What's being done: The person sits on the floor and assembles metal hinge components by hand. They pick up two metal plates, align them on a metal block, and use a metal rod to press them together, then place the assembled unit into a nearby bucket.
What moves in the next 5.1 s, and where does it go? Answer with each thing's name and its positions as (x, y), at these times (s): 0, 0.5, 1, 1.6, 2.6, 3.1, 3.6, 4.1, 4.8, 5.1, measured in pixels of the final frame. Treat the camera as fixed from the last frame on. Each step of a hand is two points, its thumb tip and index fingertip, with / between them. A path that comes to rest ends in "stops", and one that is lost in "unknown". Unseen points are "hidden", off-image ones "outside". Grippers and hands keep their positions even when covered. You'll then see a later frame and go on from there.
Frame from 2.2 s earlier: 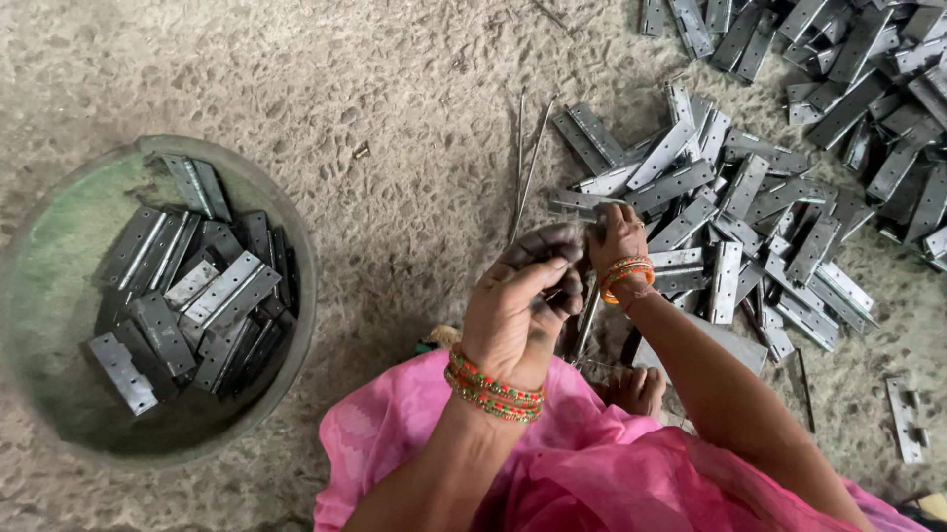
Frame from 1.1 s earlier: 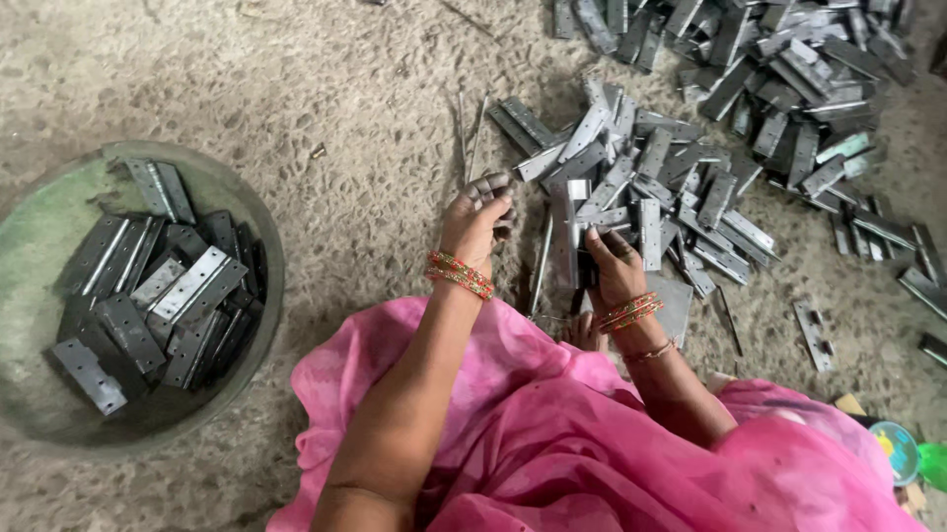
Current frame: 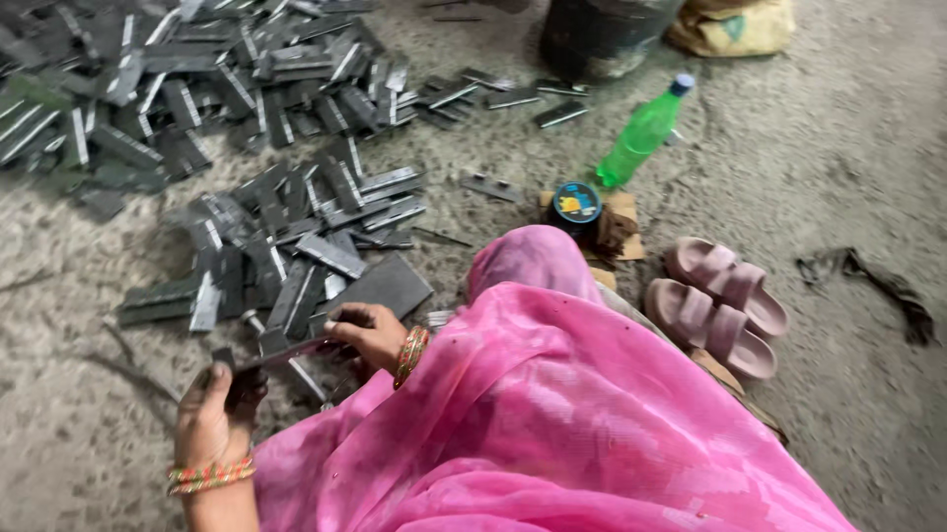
dark metal hinge: (281, 356) (331, 354) (435, 318) (517, 272) hidden hidden hidden hidden hidden hidden
dark metal hinge: (296, 300) (296, 300) (296, 300) (296, 300) (296, 300) (296, 300) (296, 300) (296, 300) (296, 300) (316, 276)
left hand: (228, 366)/(232, 362) (301, 360)/(308, 359) (284, 361)/(291, 361) (276, 374)/(282, 373) (297, 386)/(296, 386) (303, 381)/(302, 381) (313, 378)/(308, 375) (321, 360)/(314, 359) (309, 288)/(288, 275) (311, 288)/(288, 269)
right hand: (324, 327)/(320, 328) (381, 314)/(380, 309) (455, 307)/(447, 298) (538, 271)/(534, 263) (594, 154)/(605, 130) (519, 238)/(512, 219) (447, 265)/(438, 260) (399, 227)/(394, 226) (398, 213)/(395, 216) (391, 221)/(388, 223)

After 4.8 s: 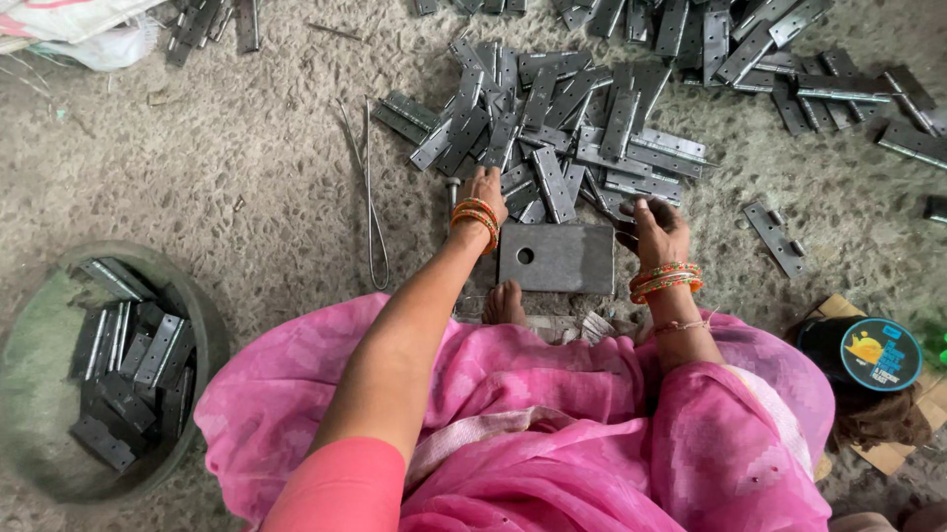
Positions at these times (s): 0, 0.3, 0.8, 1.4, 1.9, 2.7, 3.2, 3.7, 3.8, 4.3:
dark metal hinge: (513, 189) (515, 192) (477, 199) (506, 238) (572, 258) (582, 258) stops
dark metal hinge: (553, 185) (553, 185) (553, 185) (553, 185) (553, 185) (553, 185) (538, 164) (504, 187) (500, 176) (516, 229)
left hand: (502, 197)/(495, 173) (503, 198)/(499, 168) (482, 191)/(471, 180) (505, 238)/(509, 223) (567, 252)/(555, 245) (546, 208)/(561, 188) (551, 190)/(559, 177) (511, 196)/(497, 189) (508, 192)/(492, 186) (510, 245)/(505, 230)
right hand: (639, 192)/(633, 192) (624, 195)/(620, 193) (615, 195)/(612, 193) (611, 201)/(609, 197) (576, 234)/(588, 220) (588, 221)/(597, 208) (589, 220)/(596, 210) (586, 224)/(591, 213) stops

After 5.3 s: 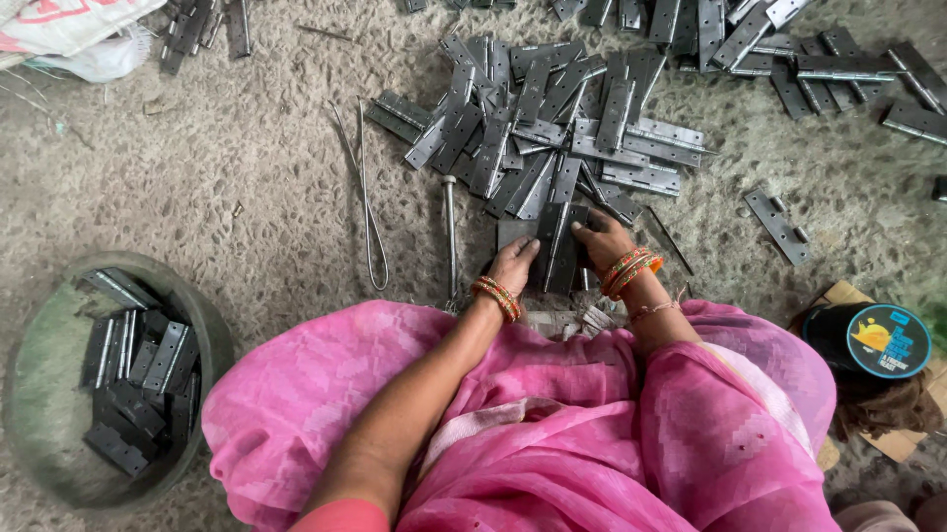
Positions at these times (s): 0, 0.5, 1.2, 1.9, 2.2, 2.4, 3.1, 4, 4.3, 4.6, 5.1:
dark metal hinge: (555, 247) (576, 252) (582, 250) (583, 252) (583, 253) (583, 254) (574, 255) (574, 259) (596, 251) (596, 254) hidden
dark metal hinge: (490, 157) (490, 157) (490, 157) (490, 157) (490, 150) (486, 167) (503, 235) (544, 246) (574, 249) (575, 252) (583, 252)
left hand: (545, 232)/(551, 231) (574, 264)/(563, 241) (573, 267)/(565, 244) (501, 186)/(479, 161) (496, 181)/(473, 162) (497, 189)/(485, 183) (494, 253)/(486, 237) (551, 251)/(544, 237) (580, 281)/(569, 247) (560, 259)/(553, 236) (509, 210)/(495, 189)
right hand: (565, 217)/(564, 206) (582, 229)/(604, 203) (595, 236)/(603, 213) (593, 223)/(603, 209) (596, 222)/(601, 209) (595, 220)/(598, 206) (566, 222)/(569, 211) (555, 220)/(564, 198) (595, 218)/(609, 205) (607, 227)/(617, 214) (598, 230)/(609, 214)

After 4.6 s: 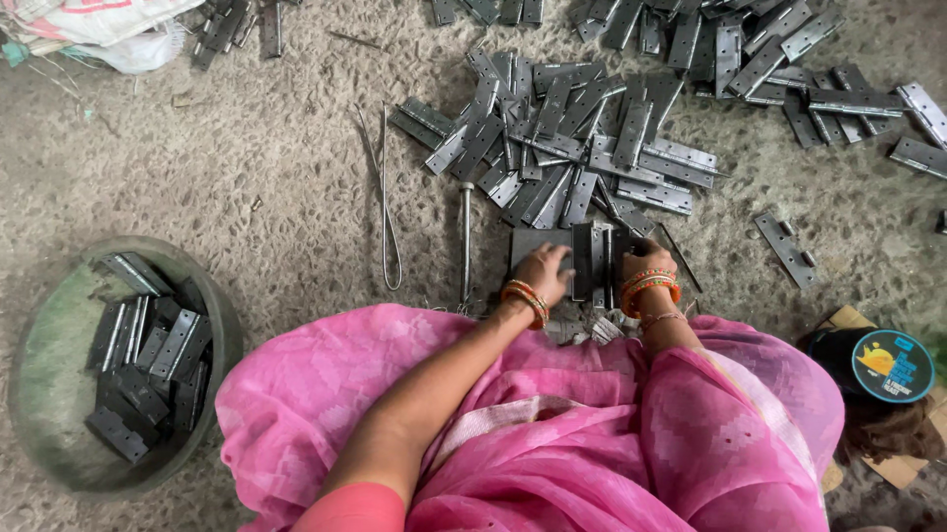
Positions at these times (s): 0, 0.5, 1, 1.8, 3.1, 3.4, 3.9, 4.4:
dark metal hinge: (502, 183) (502, 183) (506, 207) (487, 215) (595, 256) (600, 263) stops
dark metal hinge: hidden hidden hidden hidden (542, 194) (542, 194) (542, 194) (513, 199)
left hand: (574, 270)/(567, 247) (525, 219)/(513, 198) (500, 219)/(492, 205) (494, 227)/(487, 211) (588, 291)/(593, 283) (549, 232)/(546, 218) (543, 221)/(524, 187) (503, 211)/(495, 186)
right hand: (621, 241)/(631, 229) (611, 243)/(623, 229) (609, 245)/(616, 225) (608, 251)/(612, 226) (593, 235)/(624, 227) (588, 253)/(623, 232) stops

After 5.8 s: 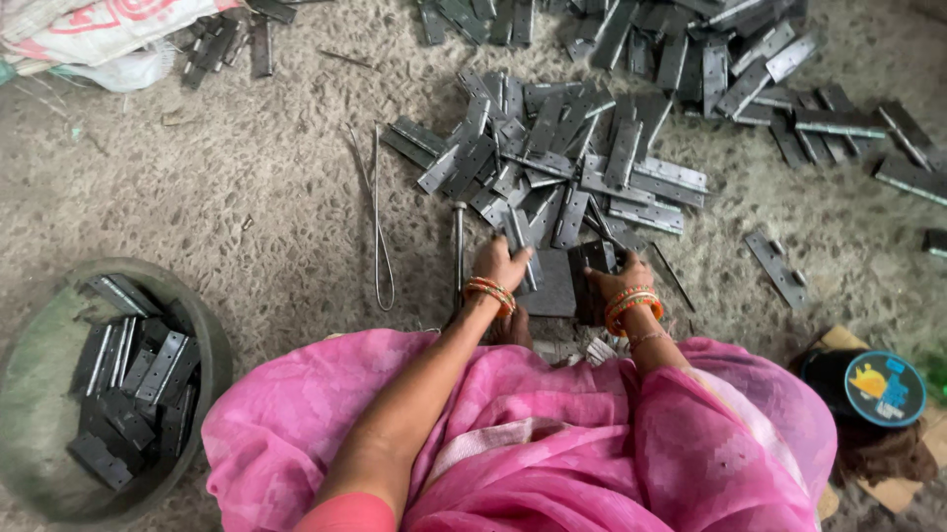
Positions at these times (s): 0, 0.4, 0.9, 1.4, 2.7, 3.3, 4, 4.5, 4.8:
dark metal hinge: (521, 250) (601, 256) (601, 255) (588, 271) (132, 309) hidden hidden hidden hidden
dark metal hinge: hidden hidden hidden hidden hidden hidden (507, 174) (499, 210) (498, 208)
left hand: (532, 247)/(517, 244) (607, 289)/(589, 261) (591, 281)/(587, 255) (594, 287)/(574, 263) (166, 270)/(183, 260) (499, 244)/(496, 240) (506, 171)/(499, 154) (490, 230)/(484, 231) (496, 238)/(482, 226)
right hand: (583, 269)/(621, 254) (605, 225)/(642, 236) (580, 261)/(630, 252) (575, 266)/(604, 268) (574, 241)/(567, 239) (602, 234)/(597, 229) (598, 241)/(595, 232) (588, 250)/(584, 240) (584, 253)/(581, 244)

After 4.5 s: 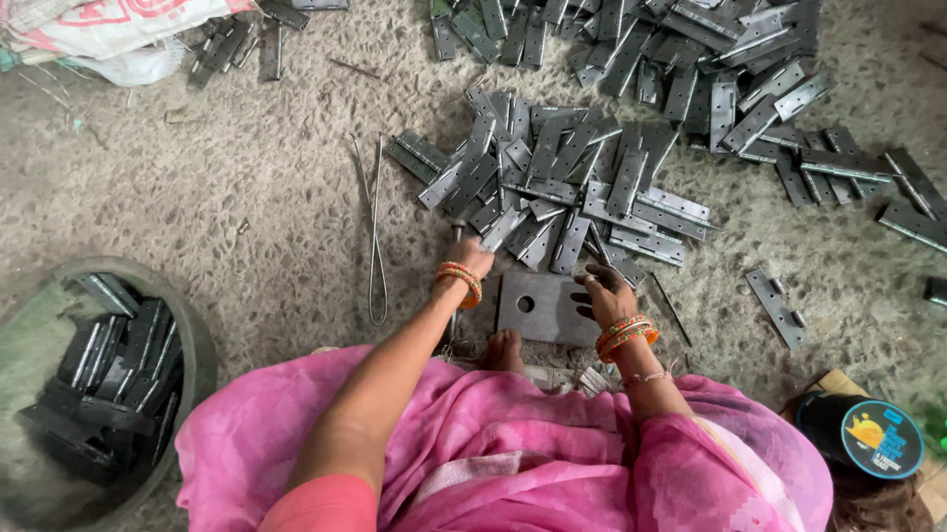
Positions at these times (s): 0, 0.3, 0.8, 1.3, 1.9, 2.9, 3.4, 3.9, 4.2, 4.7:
dark metal hinge: (502, 229) (501, 228) (540, 291) (553, 289) (533, 262) (548, 294) (554, 301) (583, 304) stops
left hand: (491, 249)/(485, 249) (497, 258)/(484, 245) (535, 312)/(525, 295) (541, 284)/(540, 286) (501, 267)/(490, 238) (529, 288)/(567, 272) (544, 274)/(555, 247) (540, 253)/(531, 234) (574, 248)/(560, 231) (561, 244)/(550, 221)
right hand: (589, 275)/(586, 264) (585, 278)/(582, 267) (566, 275)/(565, 279) (569, 273)/(571, 261) (604, 248)/(583, 263) (645, 247)/(619, 248) (565, 299)/(570, 276) (596, 287)/(611, 274) (594, 282)/(610, 272) (589, 284)/(599, 273)

